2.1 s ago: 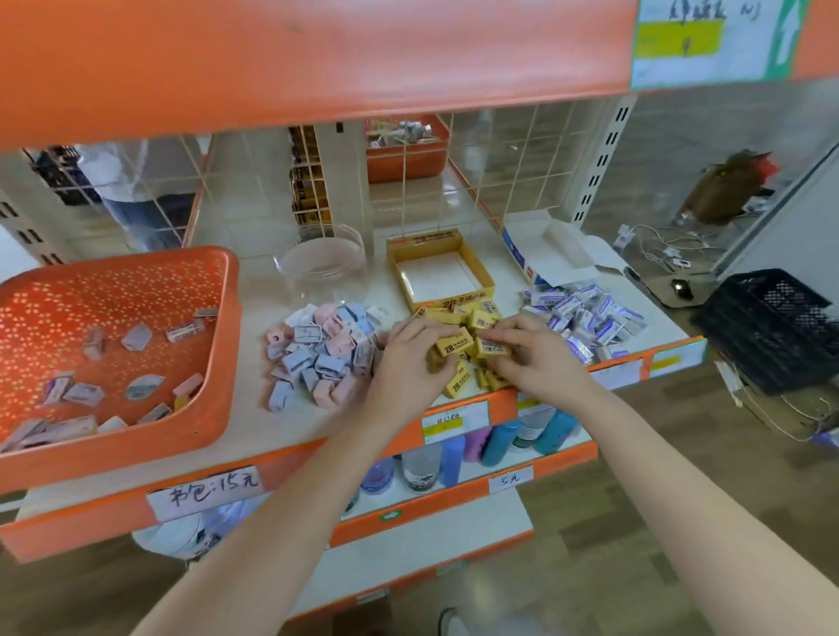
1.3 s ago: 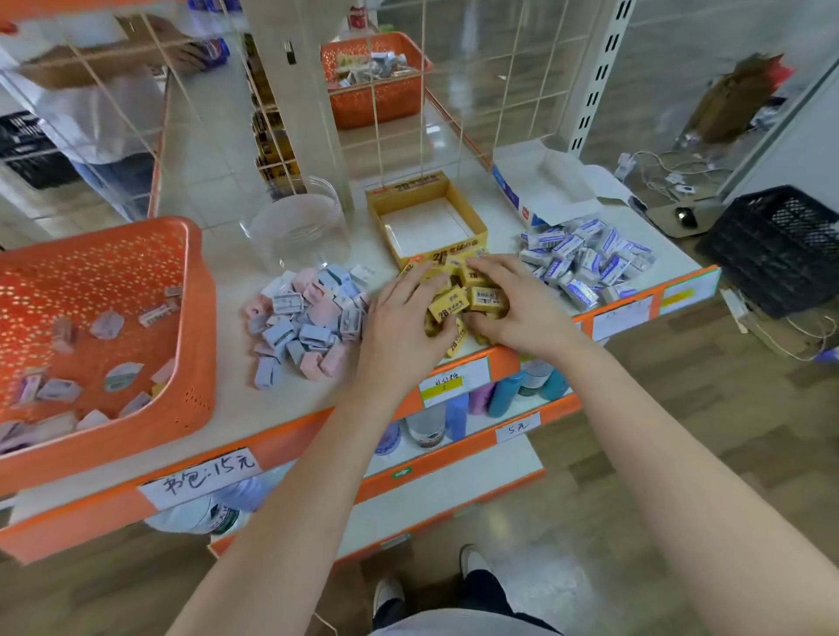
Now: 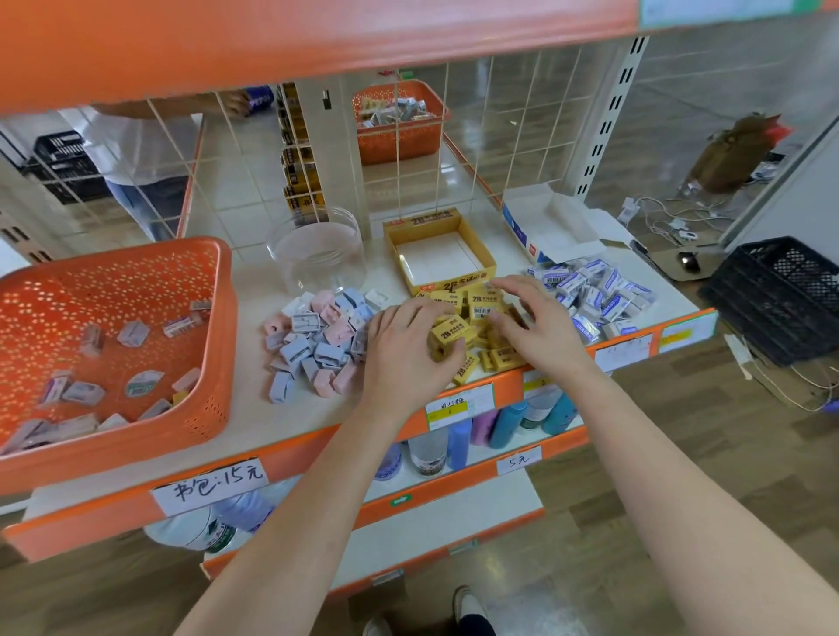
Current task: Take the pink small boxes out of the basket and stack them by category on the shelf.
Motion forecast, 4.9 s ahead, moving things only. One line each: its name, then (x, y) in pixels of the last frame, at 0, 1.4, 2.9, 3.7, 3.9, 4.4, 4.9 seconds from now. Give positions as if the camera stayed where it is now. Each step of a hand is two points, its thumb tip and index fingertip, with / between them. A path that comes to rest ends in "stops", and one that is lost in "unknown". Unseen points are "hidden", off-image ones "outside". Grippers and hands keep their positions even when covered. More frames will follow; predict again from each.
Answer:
small pastel boxed eraser: hidden (154, 413) (94, 368) (299, 320) (299, 333) hidden hidden
small pink boxed eraser: (186, 380) (187, 385) (109, 314) (330, 315) (322, 316) hidden hidden
left hand: (461, 338)/(454, 313) (100, 427)/(120, 400) (106, 380)/(105, 348) (292, 331)/(304, 294) (262, 308)/(270, 268) (68, 378)/(83, 344) (85, 424)/(103, 403)
right hand: (489, 313)/(487, 281) (170, 375)/(150, 385) (118, 317)/(105, 308) (340, 320)/(326, 306) (325, 292)/(313, 281) (121, 335)/(104, 328) (161, 420)/(141, 414)

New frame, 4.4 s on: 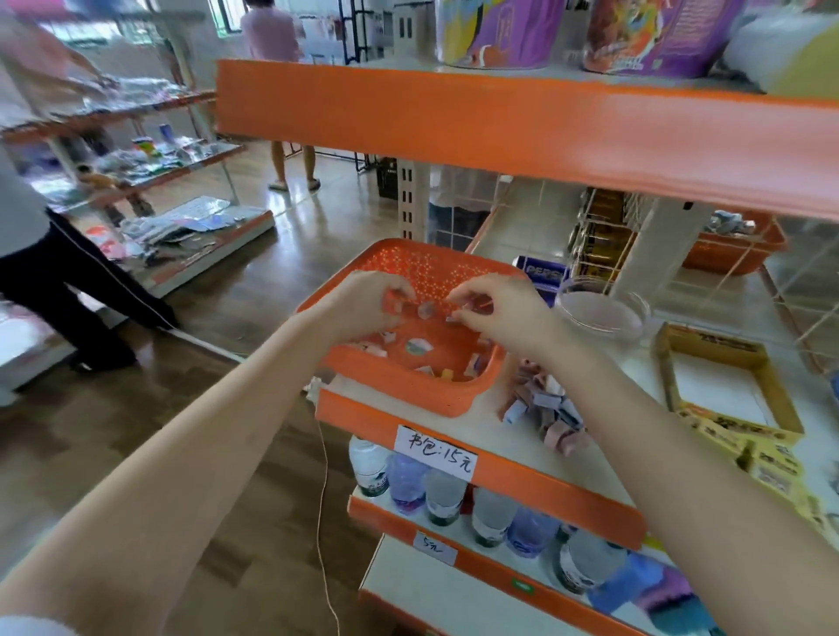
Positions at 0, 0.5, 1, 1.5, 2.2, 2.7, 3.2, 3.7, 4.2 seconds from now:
small pastel boxed eraser: hidden hidden hidden (385, 348) (395, 325) (483, 294) (566, 360) hidden hidden
small pastel boxed eraser: hidden (416, 372) (420, 361) (420, 353) (417, 340) (551, 287) (602, 377) hidden hidden
pile of pink and blue boxed erasers: (548, 400) (548, 400) (548, 400) (548, 400) (548, 400) (548, 400) (548, 400) (585, 406) (571, 407)
left hand: (396, 318)/(412, 301) (382, 351)/(393, 344) (389, 345)/(392, 340) (381, 349)/(397, 343) (392, 330)/(396, 320) (492, 310)/(487, 284) (560, 370)/(566, 350) (575, 384)/(569, 337) (562, 409)/(564, 365)
right hand: (454, 311)/(446, 300) (424, 379)/(412, 366) (425, 362)/(426, 350) (425, 351)/(421, 344) (418, 338)/(420, 330) (538, 287)/(541, 275) (607, 389)/(588, 366) (601, 419)/(597, 361) (589, 430)/(574, 389)

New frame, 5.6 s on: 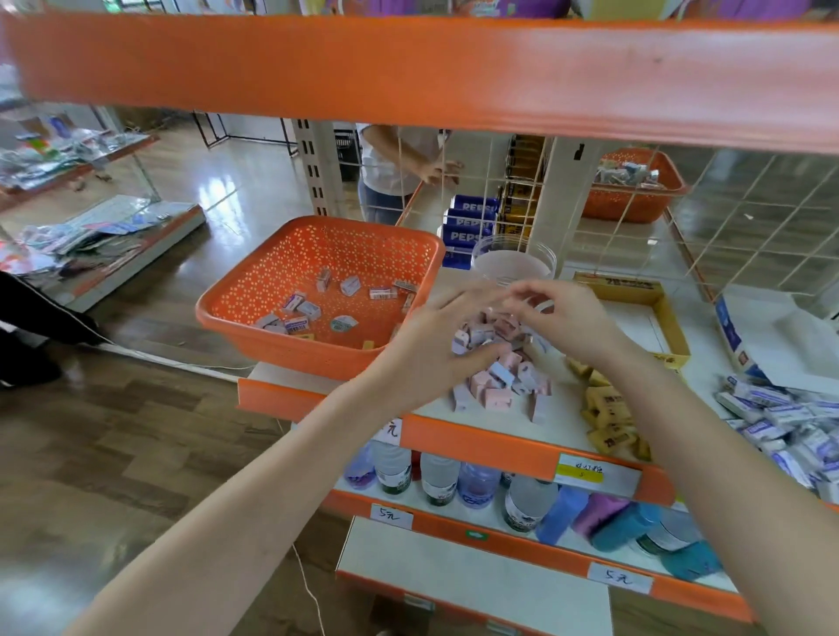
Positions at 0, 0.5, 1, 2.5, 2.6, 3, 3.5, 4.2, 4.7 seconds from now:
small pastel boxed eraser: (292, 303) (292, 303) (292, 301) hidden (472, 277) (481, 326) hidden hidden hidden
small pastel boxed eraser: (350, 285) (350, 285) (350, 286) (489, 246) (508, 272) (524, 337) hidden hidden hidden
white and blue eraser: (296, 324) (296, 324) (296, 324) hidden hidden hidden hidden (307, 317) (327, 327)
white and blue eraser: (383, 294) (383, 294) (383, 294) (383, 294) (383, 294) (383, 294) (383, 294) (374, 290) (368, 307)
left hand: (503, 341)/(509, 285) (329, 315)/(325, 285) (302, 308)/(310, 278) unknown
right hand: (504, 303)/(494, 296) (382, 287)/(373, 275) (344, 283)/(332, 261) (468, 252)/(463, 238) (497, 278)/(489, 261) (520, 346)/(507, 317) (436, 272)/(421, 258) (375, 297)/(365, 287) (375, 310)/(361, 301)

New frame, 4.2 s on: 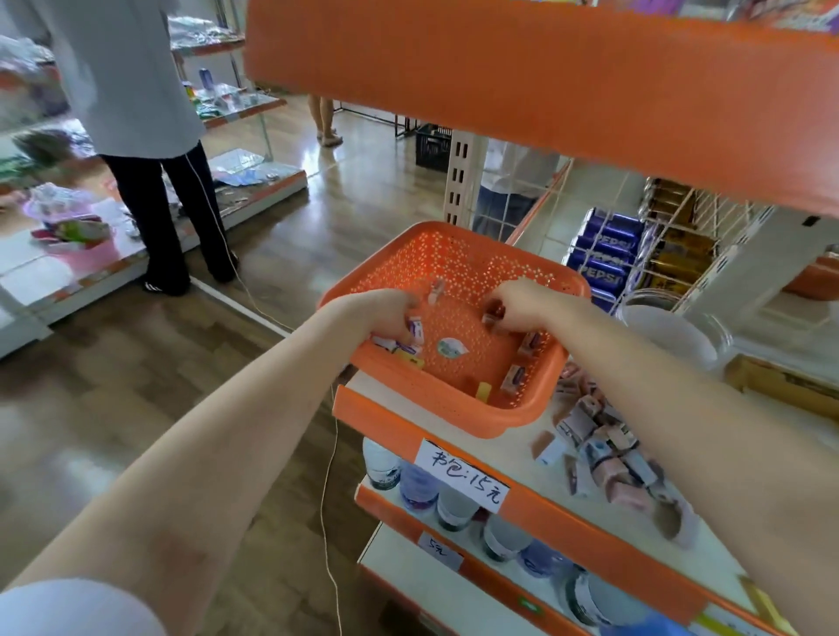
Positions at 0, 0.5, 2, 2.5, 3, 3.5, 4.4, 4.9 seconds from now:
white and blue eraser: (416, 330) (436, 348) outside outside outside outside hidden hidden
white and blue eraser: (490, 316) (481, 334) outside outside hidden hidden hidden hidden
left hand: (411, 342)/(419, 304) (426, 358)/(444, 339) outside outside outside outside (678, 381)/(706, 362) (425, 323)/(440, 288)
right hand: (490, 325)/(479, 309) (487, 339)/(472, 324) outside outside outside outside (767, 418)/(746, 399) (480, 326)/(468, 309)

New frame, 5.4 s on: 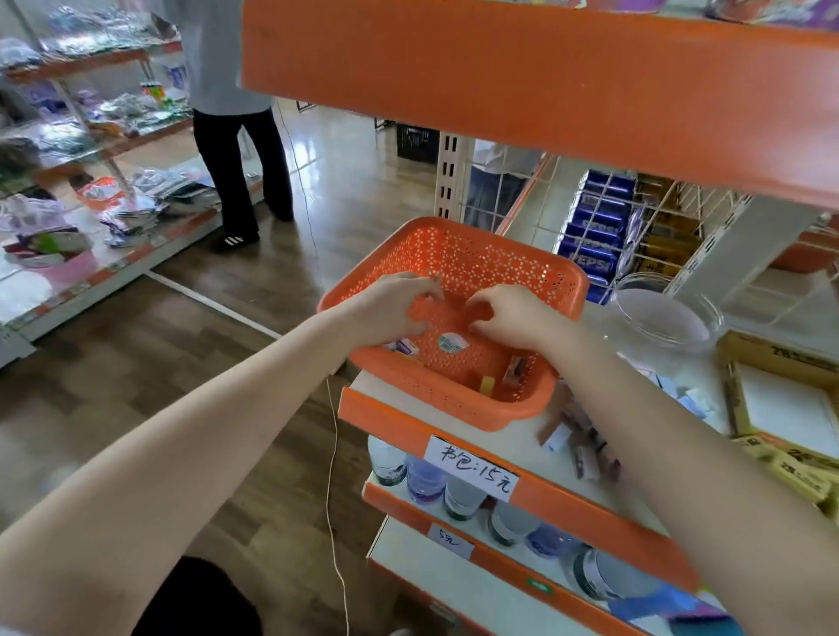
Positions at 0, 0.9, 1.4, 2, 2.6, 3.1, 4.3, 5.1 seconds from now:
yellow boxed eraser: hidden (410, 362) (410, 362) (410, 362) (417, 362) hidden (771, 387) outside
white and blue eraser: (406, 346) (406, 346) (423, 347) (449, 339) (471, 332) (460, 328) outside outside
small pale blue boxed eraser: hidden (412, 341) (416, 316) (419, 310) (416, 318) stops
left hand: (414, 326)/(427, 295) (413, 349)/(426, 334) (411, 323)/(430, 302) (414, 315)/(429, 289) (411, 360)/(430, 361) (421, 365)/(432, 355) (779, 406)/(777, 383) outside
right hand: (470, 324)/(462, 302) (455, 362)/(426, 335) (449, 381)/(416, 355) (450, 377)/(403, 351) (483, 337)/(469, 328) (475, 334)/(460, 318) outside outside

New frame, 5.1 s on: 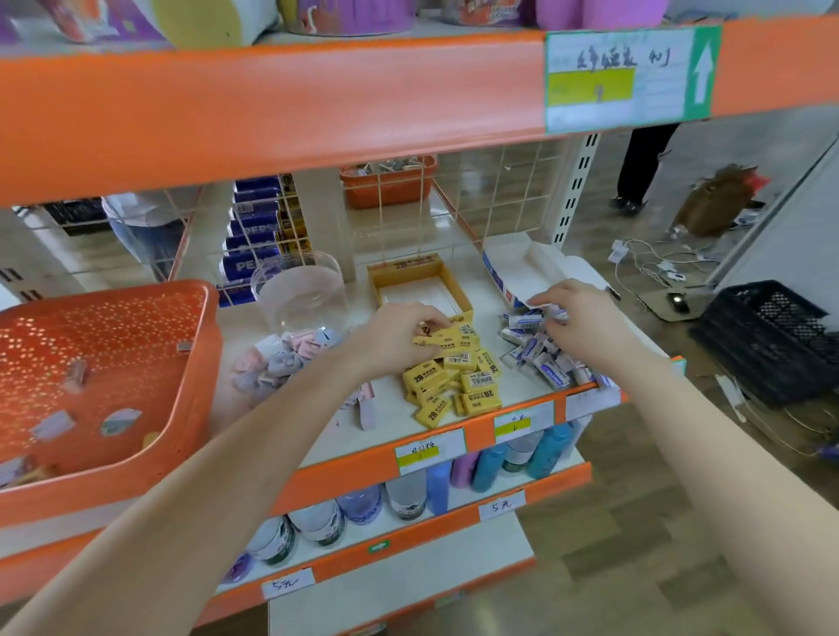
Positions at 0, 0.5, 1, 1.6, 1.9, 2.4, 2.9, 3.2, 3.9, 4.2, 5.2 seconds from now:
yellow boxed eraser: (31, 476) (31, 476) (32, 475) (34, 473) (63, 462) (41, 412) (296, 293) (412, 354) (435, 383) hidden hidden
yellow boxed eraser: (151, 439) (151, 439) (151, 439) (141, 444) (136, 426) (102, 384) (365, 286) (457, 348) (466, 368) hidden hidden
pile of white and blue erasers: (551, 351) (551, 351) (551, 351) (551, 351) (551, 351) (551, 351) (551, 351) (551, 351) (551, 351) (551, 351) (590, 345)
left hand: (441, 346)/(450, 322) (257, 329)/(273, 303) (46, 431)/(57, 396) (19, 475)/(56, 456) (68, 463)/(72, 451) (55, 414)/(51, 406) (308, 281)/(310, 273) (416, 351)/(418, 342) (434, 362)/(436, 354) (492, 341)/(497, 315) (577, 364)/(583, 309)
right hand: (551, 316)/(529, 304) (325, 312)/(302, 302) (154, 363)/(125, 364) (138, 433)/(129, 438) (124, 420)/(142, 403) (99, 391)/(111, 371) (365, 289)/(367, 276) (460, 344)/(443, 335) (484, 365)/(477, 349) (580, 322)/(570, 304) (622, 360)/(598, 341)

